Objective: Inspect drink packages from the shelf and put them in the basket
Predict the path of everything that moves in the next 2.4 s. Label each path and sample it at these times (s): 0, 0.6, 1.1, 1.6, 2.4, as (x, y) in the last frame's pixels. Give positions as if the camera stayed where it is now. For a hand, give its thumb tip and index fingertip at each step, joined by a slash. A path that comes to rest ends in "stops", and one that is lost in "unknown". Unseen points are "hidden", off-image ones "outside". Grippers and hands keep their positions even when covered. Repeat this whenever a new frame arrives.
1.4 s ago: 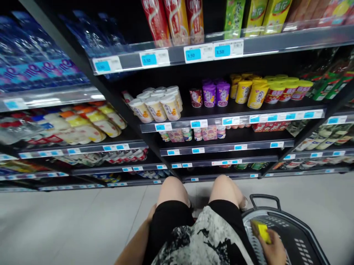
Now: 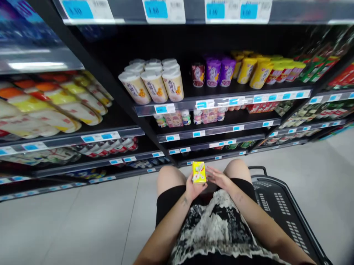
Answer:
yellow drink carton with flower print: (199, 172) (199, 184) (202, 185) (204, 183) (205, 179)
left hand: (194, 171)/(203, 172) (193, 188)/(206, 180) (196, 192)/(207, 182) (201, 188)/(207, 178) (205, 183)/(202, 172)
right hand: (212, 174)/(208, 168) (212, 172)/(207, 168) (212, 172)/(207, 169) (213, 172)/(208, 169) (206, 176)/(205, 175)

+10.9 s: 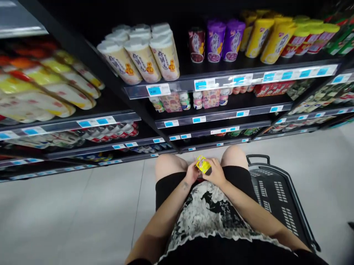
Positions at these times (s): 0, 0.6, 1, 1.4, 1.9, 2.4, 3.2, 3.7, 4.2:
left hand: (197, 160)/(201, 160) (197, 157)/(199, 157) (194, 155)/(200, 156) (193, 159)/(198, 156) (191, 160)/(197, 156) (191, 160)/(196, 156) (190, 159)/(196, 156) (196, 157)/(201, 158) (198, 158)/(202, 160)

